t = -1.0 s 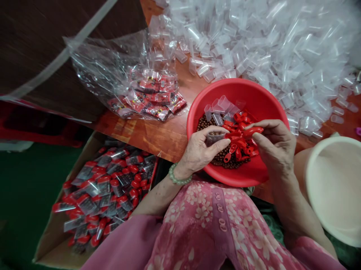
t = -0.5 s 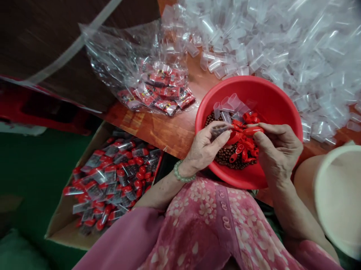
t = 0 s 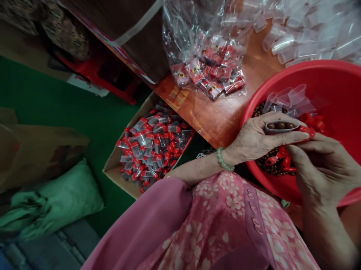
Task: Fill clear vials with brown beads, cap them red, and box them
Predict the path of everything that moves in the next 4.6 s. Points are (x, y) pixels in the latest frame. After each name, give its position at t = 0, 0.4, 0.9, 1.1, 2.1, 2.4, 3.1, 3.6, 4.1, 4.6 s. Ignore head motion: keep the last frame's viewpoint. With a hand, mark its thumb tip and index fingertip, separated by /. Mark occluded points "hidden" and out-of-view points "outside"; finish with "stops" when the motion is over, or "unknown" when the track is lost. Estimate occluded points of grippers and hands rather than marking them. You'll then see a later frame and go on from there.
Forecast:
clear vial with brown beads: (281, 127) (283, 132) (286, 140) (287, 141) (287, 141) (287, 136) (291, 134) (281, 143) (274, 149) hidden
red plastic cap: (331, 134) (325, 134) (312, 135) (310, 136) (306, 136) (299, 131) (299, 125) (295, 129) (278, 139) hidden
left hand: (316, 135)/(306, 133) (315, 142)/(301, 138) (329, 167)/(304, 158) (321, 166)/(306, 160) (315, 162)/(293, 159) (318, 155)/(290, 153) (342, 155)/(301, 152) (300, 112)/(304, 140) (280, 126)/(299, 135) (154, 131)/(159, 133)

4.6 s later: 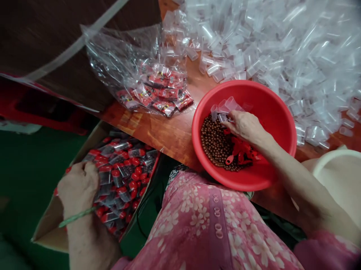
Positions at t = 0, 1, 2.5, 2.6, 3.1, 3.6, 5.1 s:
clear vial with brown beads: hidden hidden (211, 126) (211, 128) (219, 138) (225, 135) (223, 137)
red plastic cap: hidden hidden hidden hidden (267, 122) (257, 142) (236, 146)
left hand: (104, 165)/(113, 166) (200, 130)/(198, 112) (220, 137)/(220, 124) (219, 137)/(218, 122) (232, 143)/(230, 135) (246, 141)/(231, 136) (243, 144)/(234, 138)
right hand: (224, 123)/(230, 119) (212, 141)/(208, 140) (239, 153)/(230, 152) (238, 154)/(231, 154) (252, 133)/(247, 128) (242, 144)/(239, 141) (239, 146)/(239, 141)

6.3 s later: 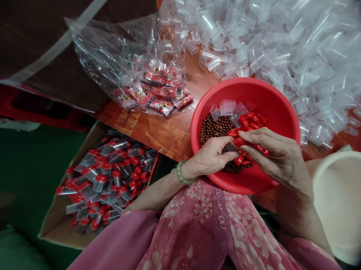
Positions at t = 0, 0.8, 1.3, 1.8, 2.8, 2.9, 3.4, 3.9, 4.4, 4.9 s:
clear vial with brown beads: (230, 147) (228, 143) (227, 141) (226, 145) (106, 160) hidden hidden hidden hidden hidden
red plastic cap: (239, 142) (231, 135) (229, 132) (231, 132) (118, 156) hidden hidden hidden hidden hidden
clear vial with brown beads: hidden hidden hidden hidden hidden hidden (213, 113) (211, 126) (211, 145) (222, 142)
left hand: (241, 154)/(239, 154) (252, 149)/(239, 151) (248, 138)/(238, 146) (227, 120)/(233, 144) (114, 156)/(120, 151) (103, 164)/(101, 169) (190, 137)/(185, 119) (197, 132)/(197, 112) (197, 131)/(197, 112) (221, 149)/(224, 125)
right hand: (242, 149)/(235, 136) (221, 153)/(230, 125) (221, 151)/(228, 120) (216, 150)/(227, 122) (231, 130)/(229, 125) (225, 122)/(223, 116) (211, 120)/(213, 112) (213, 132)/(212, 134) (212, 156)/(203, 144) (223, 156)/(211, 138)

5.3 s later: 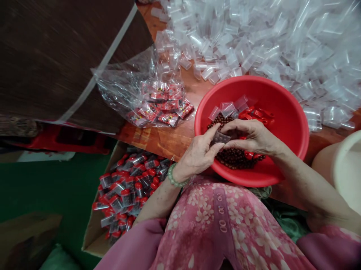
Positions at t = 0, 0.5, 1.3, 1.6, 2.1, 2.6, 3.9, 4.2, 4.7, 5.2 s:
clear vial with brown beads: (221, 139) (216, 139) (228, 154) (231, 150) (232, 145) (224, 140) (226, 141) (224, 141) (223, 143) (226, 136)
red plastic cap: hidden hidden hidden hidden hidden hidden (242, 123) (237, 119) (222, 127) (226, 129)
left hand: (223, 144)/(224, 124) (223, 144)/(223, 131) (239, 164)/(236, 148) (239, 156)/(237, 142) (236, 153)/(240, 144) (231, 145)/(233, 136) (233, 146)/(236, 136) (231, 154)/(235, 135) (232, 150)/(232, 143) (230, 141)/(233, 139)
right hand: (224, 147)/(221, 136) (229, 147)/(234, 138) (247, 126)/(250, 128) (250, 123)/(247, 128) (246, 134)/(242, 127) (236, 144)/(230, 138) (243, 122)/(240, 115) (237, 115)/(236, 112) (219, 125)/(224, 123) (227, 131)/(228, 126)

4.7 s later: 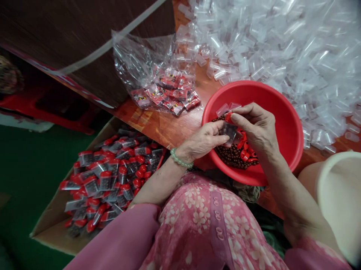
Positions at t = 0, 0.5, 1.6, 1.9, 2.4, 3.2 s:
left hand: (238, 140)/(237, 135) (234, 135)/(237, 134) (243, 129)/(233, 133) (247, 127)/(241, 133) (245, 126)/(245, 130) (249, 129)/(243, 134)
right hand: (229, 115)/(232, 116) (235, 122)/(235, 119) (221, 142)/(226, 114) stops

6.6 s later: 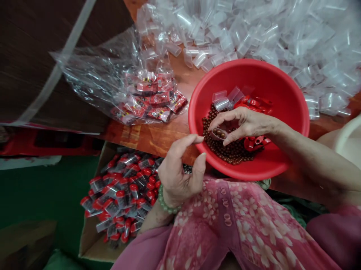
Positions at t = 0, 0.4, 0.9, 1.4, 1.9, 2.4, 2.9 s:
clear vial with brown beads: (219, 134) (222, 128) (218, 126) (217, 123) (217, 123) stops
right hand: (221, 147)/(210, 135) (227, 142)/(214, 129) (225, 132)/(219, 127) (242, 125)/(239, 121) (250, 133)/(245, 136) (253, 125)/(250, 128) (262, 85)/(251, 87)

